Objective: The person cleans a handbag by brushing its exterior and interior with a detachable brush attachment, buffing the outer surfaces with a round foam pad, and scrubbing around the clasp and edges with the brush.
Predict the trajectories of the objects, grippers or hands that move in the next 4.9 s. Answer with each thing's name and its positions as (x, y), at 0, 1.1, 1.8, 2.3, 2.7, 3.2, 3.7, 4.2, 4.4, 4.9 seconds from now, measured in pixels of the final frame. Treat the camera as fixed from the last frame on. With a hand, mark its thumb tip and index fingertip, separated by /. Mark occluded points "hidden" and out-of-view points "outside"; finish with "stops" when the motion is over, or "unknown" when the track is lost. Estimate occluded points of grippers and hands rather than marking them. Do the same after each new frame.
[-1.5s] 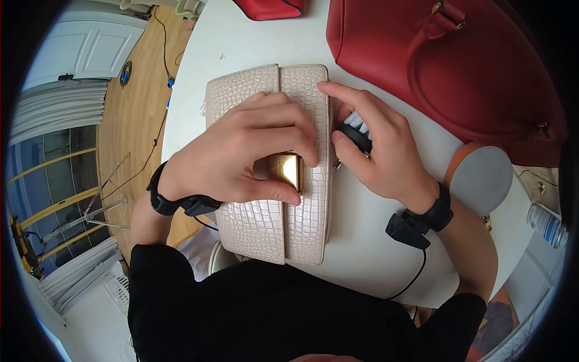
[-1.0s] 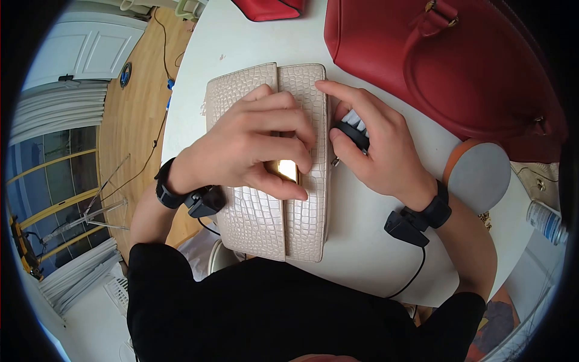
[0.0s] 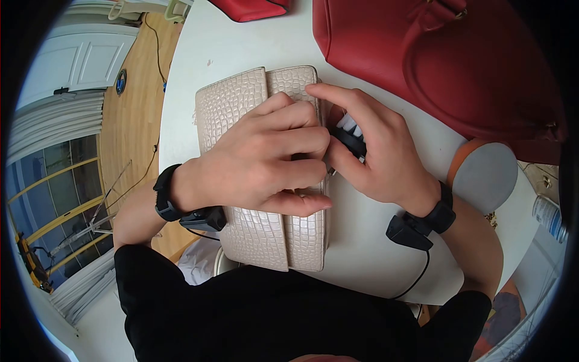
beige crocodile-pattern handbag with gold clasp: (264, 168) (263, 170) (263, 170) (263, 170) (263, 170) (263, 170) (263, 170) (262, 167) (259, 167) (189, 124)
round black brush attachment with white bristles: (348, 137) (346, 135) (347, 134) (349, 134) (346, 135) (343, 133) (344, 134) (351, 140) (353, 140) (334, 150)
left hand: (319, 205)/(289, 179) (291, 137)/(331, 114) (306, 137)/(330, 118) (382, 358)/(370, 348) (373, 361)/(368, 357) (256, 168)/(264, 144) (210, 158)/(188, 114) (237, 180)/(194, 106) (231, 183)/(210, 111) (158, 129)/(167, 59)
right hand: (331, 137)/(315, 93) (328, 138)/(333, 108) (330, 140)/(335, 112) (327, 138)/(327, 102) (319, 136)/(319, 101) (325, 136)/(322, 101) (325, 134)/(318, 100) (336, 139)/(339, 129) (338, 139)/(341, 129) (316, 154)/(313, 131)

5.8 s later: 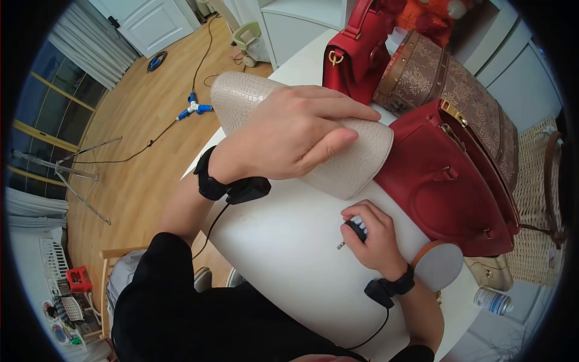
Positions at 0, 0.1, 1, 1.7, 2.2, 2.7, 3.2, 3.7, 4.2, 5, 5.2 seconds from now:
beige crocodile-pattern handbag with gold clasp: (308, 138) (308, 136) (315, 132) (299, 147) (290, 159) (296, 161) (307, 170) (318, 168) (316, 169) (292, 161) (294, 164)
round black brush attachment with white bristles: (356, 228) (356, 229) (355, 230) (355, 229) (367, 217) (359, 220) (366, 209) (361, 210) (336, 242) (271, 203) (265, 177)
left hand: (343, 132)/(364, 116) (353, 145)/(362, 121) (313, 114)/(331, 89) (316, 146)/(316, 123) (280, 179)/(296, 172) (281, 85)/(319, 71) (302, 84)/(333, 90) (308, 84)/(336, 94) (307, 85)/(340, 93) (262, 103)/(295, 111) (269, 101)/(301, 110)
right hand: (344, 227)/(347, 215) (343, 228)/(346, 215) (342, 228)/(347, 217) (343, 227)/(348, 215) (356, 215)/(365, 191) (364, 209)/(358, 195) (353, 213)/(360, 189) (351, 213)/(359, 188) (324, 243)/(316, 217) (259, 200)/(246, 181) (255, 174)/(244, 157)

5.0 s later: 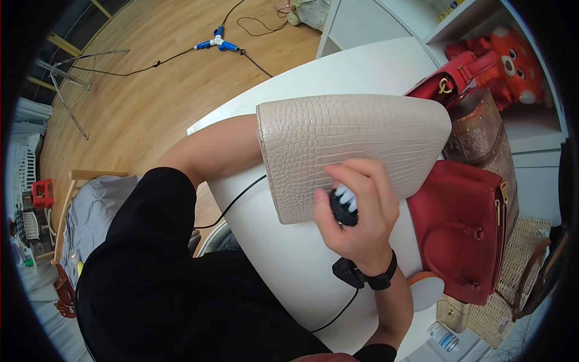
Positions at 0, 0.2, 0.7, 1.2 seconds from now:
beige crocodile-pattern handbag with gold clasp: (348, 152) (347, 155) (346, 151) (337, 170)
round black brush attachment with white bristles: (345, 205) (368, 182) (342, 177) hidden
left hand: (355, 81)/(379, 107) (361, 83)/(383, 109) (354, 86)/(375, 114) (409, 94)/(418, 121)
right hand: (323, 192)/(328, 170) (346, 168)/(357, 149) (322, 161)/(321, 154) (289, 282)/(296, 286)

